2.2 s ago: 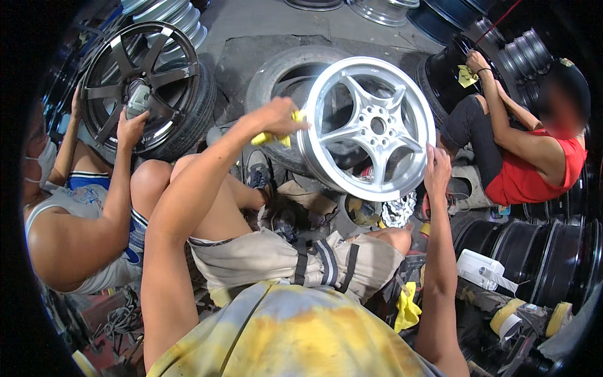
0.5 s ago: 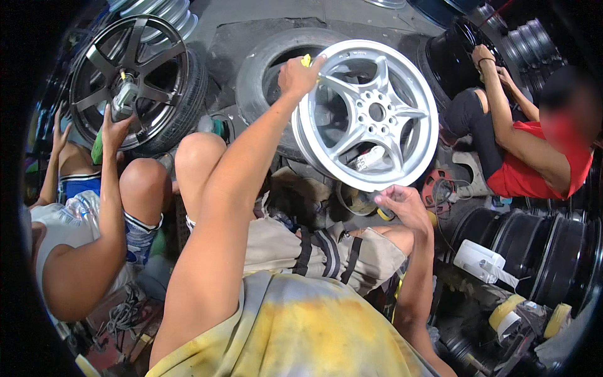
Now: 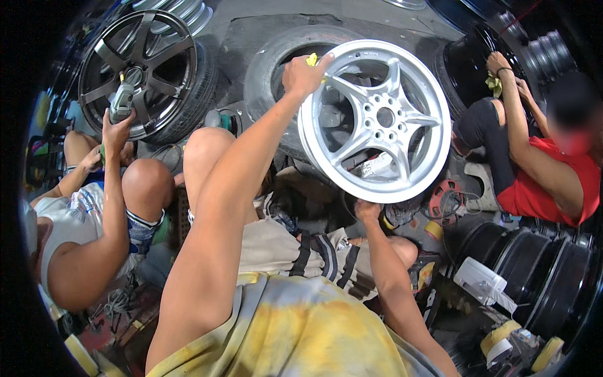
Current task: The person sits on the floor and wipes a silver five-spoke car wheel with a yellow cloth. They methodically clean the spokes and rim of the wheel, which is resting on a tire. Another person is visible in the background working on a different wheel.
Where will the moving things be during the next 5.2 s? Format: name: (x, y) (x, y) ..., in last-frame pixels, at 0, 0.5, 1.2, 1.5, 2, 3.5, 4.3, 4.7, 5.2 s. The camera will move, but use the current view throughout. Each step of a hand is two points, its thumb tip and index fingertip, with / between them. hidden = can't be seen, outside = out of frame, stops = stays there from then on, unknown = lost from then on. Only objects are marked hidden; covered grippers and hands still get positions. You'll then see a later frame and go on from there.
yellow cloth: (313, 62) (315, 63) (356, 210) (319, 129) (402, 194) (363, 230) (340, 217) (353, 182) (373, 185)
small gray sandpaper piece: hidden hidden hidden (353, 187) hidden hidden hidden (386, 204) (412, 169)
left hand: (336, 59)/(314, 68) (335, 59)/(314, 67) (371, 183)/(362, 187) (325, 144)/(324, 123) (394, 195)/(409, 188) (368, 239)/(366, 217) (336, 202)/(346, 207) (356, 173)/(347, 173) (376, 188)/(370, 178)
right hand: (358, 201)/(362, 199) (353, 201)/(358, 199) (351, 196)/(357, 191) (349, 189)/(356, 181) (346, 192)/(351, 188) (362, 223)/(353, 211) (334, 220)/(328, 213) (383, 199)/(384, 195) (406, 167)/(410, 166)

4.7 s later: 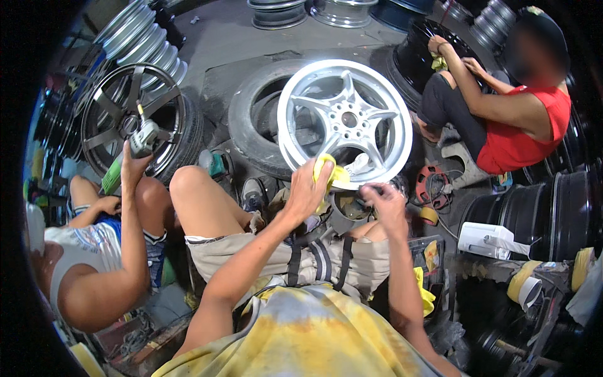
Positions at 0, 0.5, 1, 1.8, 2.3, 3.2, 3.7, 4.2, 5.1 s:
yellow cloth: (332, 175) (353, 178) (355, 178) (380, 160) (346, 173) (275, 140) (294, 82) (303, 75) (303, 75)
small gray sandpaper piece: (369, 192) (384, 158) (390, 168) (409, 207) (401, 214) (390, 158) (383, 169) (301, 156) (294, 152)
left hand: (332, 166)/(326, 170) (356, 181)/(349, 174) (357, 182)/(350, 174) (382, 176)/(388, 156) (342, 167)/(341, 165) (296, 121)/(289, 128) (304, 75)/(291, 84) (311, 71)/(300, 82) (311, 71)/(301, 81)
right hand: (364, 188)/(365, 186) (378, 157)/(382, 156) (380, 161)/(385, 162) (405, 201)/(409, 200) (395, 212)/(398, 209) (385, 152)/(388, 158) (389, 160)/(383, 163) (308, 165)/(306, 155) (302, 162)/(297, 150)

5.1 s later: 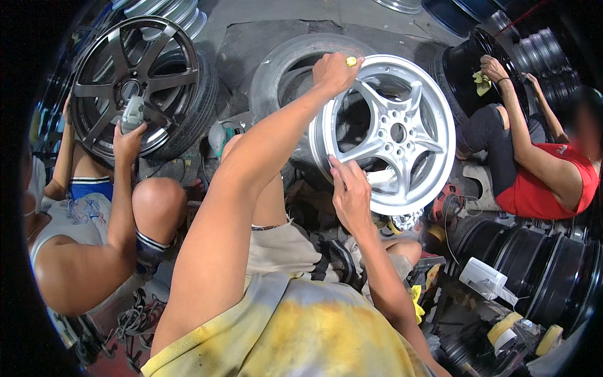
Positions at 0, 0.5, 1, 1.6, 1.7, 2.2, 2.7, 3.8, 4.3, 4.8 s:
yellow cloth: (351, 62) (348, 62) (350, 61) (350, 61) (350, 61) (340, 76) (349, 70) (350, 67) (362, 188) (326, 89)
small gray sandpaper piece: (332, 160) (332, 165) (331, 155) (332, 153) (329, 120) (334, 107) (329, 138) hidden (399, 220) (396, 241)
left hand: (363, 60)/(346, 67) (362, 61)/(345, 67) (363, 60)/(344, 67) (362, 61)/(345, 67) (363, 61)/(345, 66) (363, 62)/(346, 69) (357, 65)/(340, 64) (343, 62)/(345, 52) (340, 199)/(349, 174) (318, 106)/(318, 101)
right hand: (338, 173)/(335, 160) (338, 177)/(335, 162) (335, 170)/(334, 157) (338, 165)/(334, 149) (336, 142)/(332, 126) (338, 130)/(333, 114) (339, 160)/(332, 142) (339, 113)/(338, 108) (396, 227)/(397, 217) (393, 242)/(396, 236)

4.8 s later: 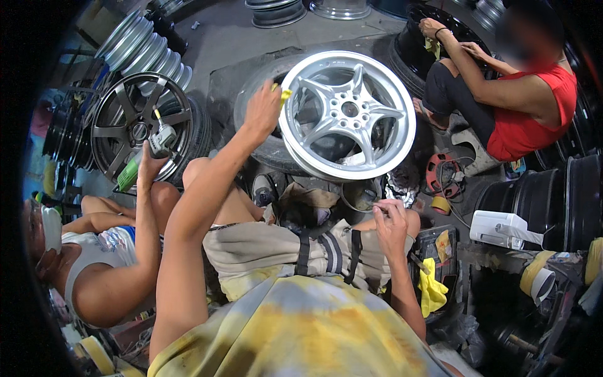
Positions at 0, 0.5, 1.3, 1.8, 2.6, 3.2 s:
yellow cloth: (282, 95) (344, 179) (273, 81) (285, 82) (288, 117) (399, 147)
small gray sandpaper piece: (380, 207) (386, 181) (328, 170) (306, 145) hidden hidden
left hand: (279, 109)/(278, 106) (358, 199)/(358, 191) (273, 77)/(279, 69) (285, 80)/(290, 72) (288, 140)/(305, 122) (408, 168)/(412, 154)
right hand: (377, 209)/(378, 203) (382, 181)/(382, 173) (325, 169)/(326, 166) (305, 144)/(307, 141) (329, 181)/(325, 169) (423, 181)/(423, 176)

